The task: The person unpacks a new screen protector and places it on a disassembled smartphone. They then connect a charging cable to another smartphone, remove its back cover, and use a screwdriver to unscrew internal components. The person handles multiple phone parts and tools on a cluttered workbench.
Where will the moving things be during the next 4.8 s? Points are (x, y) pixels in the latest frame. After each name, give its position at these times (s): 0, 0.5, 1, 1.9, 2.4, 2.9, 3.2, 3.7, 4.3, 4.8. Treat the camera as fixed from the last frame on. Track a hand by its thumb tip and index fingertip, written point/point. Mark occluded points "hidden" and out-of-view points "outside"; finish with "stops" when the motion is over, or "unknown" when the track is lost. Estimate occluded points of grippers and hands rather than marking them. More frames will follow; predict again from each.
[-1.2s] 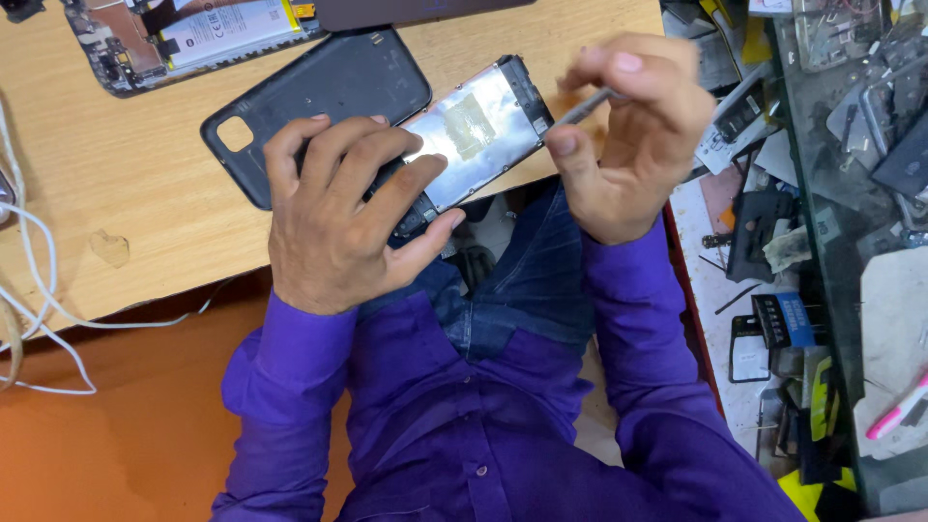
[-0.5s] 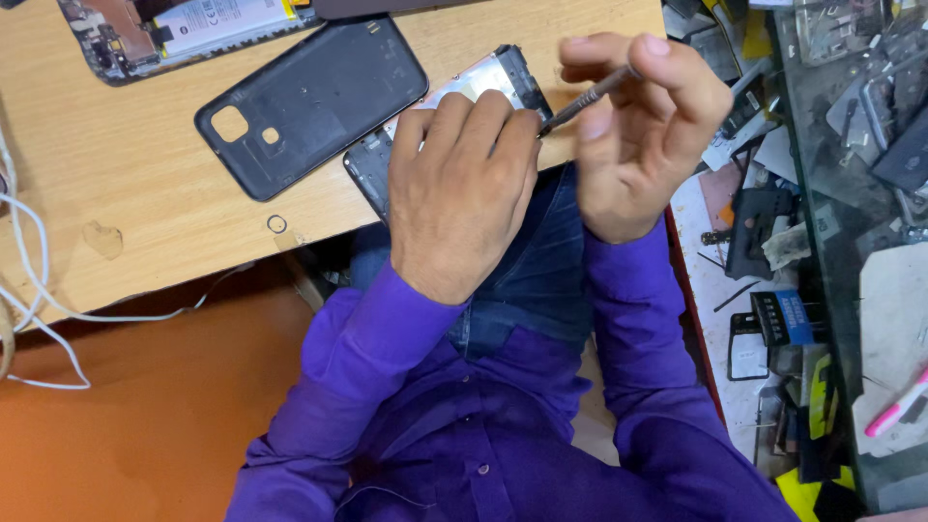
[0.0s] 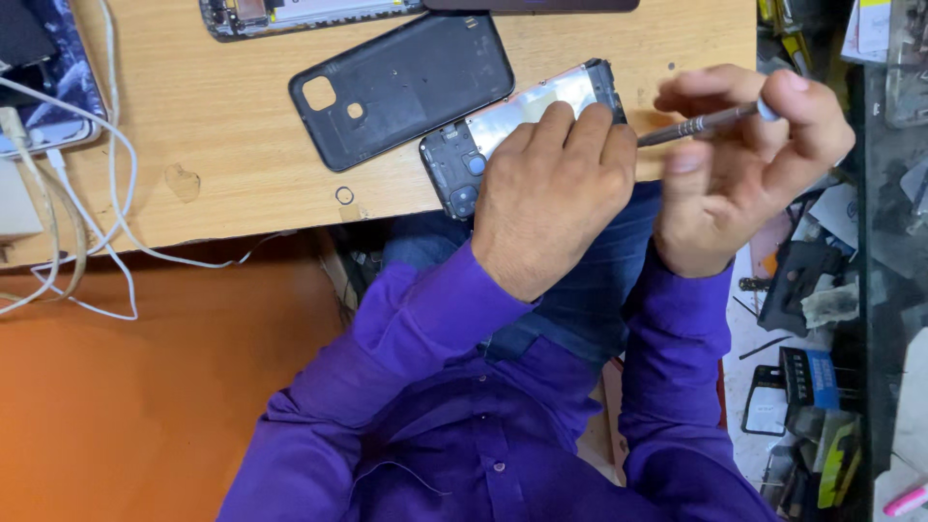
silver precision screwdriver: (696, 125) (771, 47) (731, 74) (717, 78) (720, 78) (715, 24) (657, 57) (639, 54) (748, 91) (630, 87)
shiny metal shield plate: (534, 110) (534, 110) (534, 110) (427, 82) (422, 66) (404, 66) stops
opened black smartphone: (522, 139) (522, 141) (517, 143) (517, 143) (517, 143) (520, 142) (538, 144) stops
left hand: (603, 161)/(598, 155) (581, 139)/(570, 125) (507, 201)/(485, 108) (397, 159)/(370, 77) (396, 149)/(368, 66) (481, 230)/(463, 179) (486, 217)/(475, 176) (486, 216)/(481, 179) (486, 214)/(479, 179) (485, 213)/(465, 184)
right hand: (675, 123)/(790, 93) (802, 31)/(914, 6) (752, 63)/(895, 19) (764, 67)/(890, 35) (763, 66)/(884, 35) (690, 59)/(676, 58) (631, 99)/(629, 78) (630, 111)/(619, 71) (738, 91)/(757, 43) (630, 110)/(764, 64)

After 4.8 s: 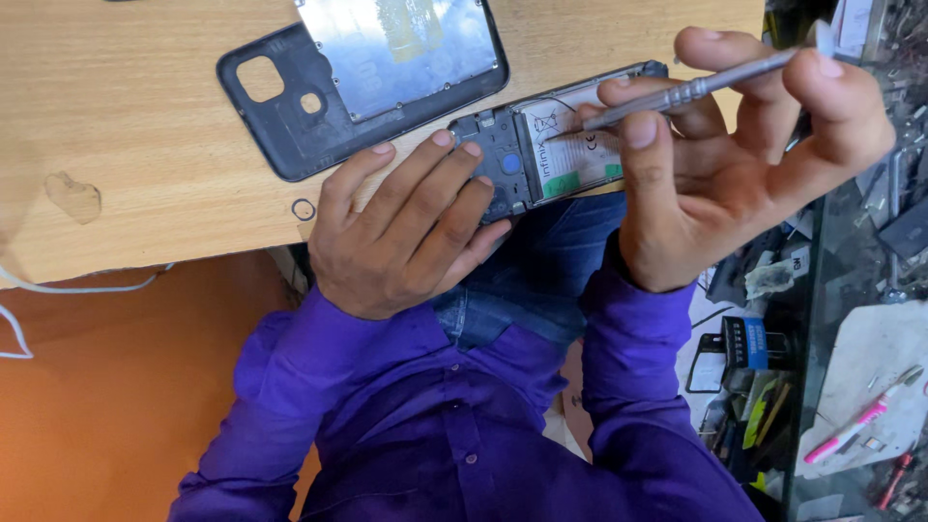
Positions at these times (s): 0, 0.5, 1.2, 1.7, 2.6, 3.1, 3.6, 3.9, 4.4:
silver precision screwdriver: (684, 91) (737, 140) (574, 190) (519, 243) (517, 207) (520, 205) (591, 181) (577, 119) (546, 98)
opened black smartphone: (560, 142) (552, 138) (549, 132) (538, 146) (541, 143) (542, 145) (538, 148) stops
left hand: (489, 220)/(471, 188) (472, 219)/(470, 171) (455, 213)/(457, 160) (450, 216)/(444, 166) (460, 218)/(446, 184) (463, 216)/(448, 189) (469, 219)/(457, 206) (400, 201)/(393, 191) (319, 156)/(302, 129)
right hand: (680, 119)/(856, 89) (734, 144)/(899, 148) (536, 203)/(688, 184) (504, 255)/(574, 247) (513, 218)/(570, 200) (502, 208)/(594, 188) (550, 192)/(728, 166) (537, 141)/(701, 107) (515, 111)/(629, 91)

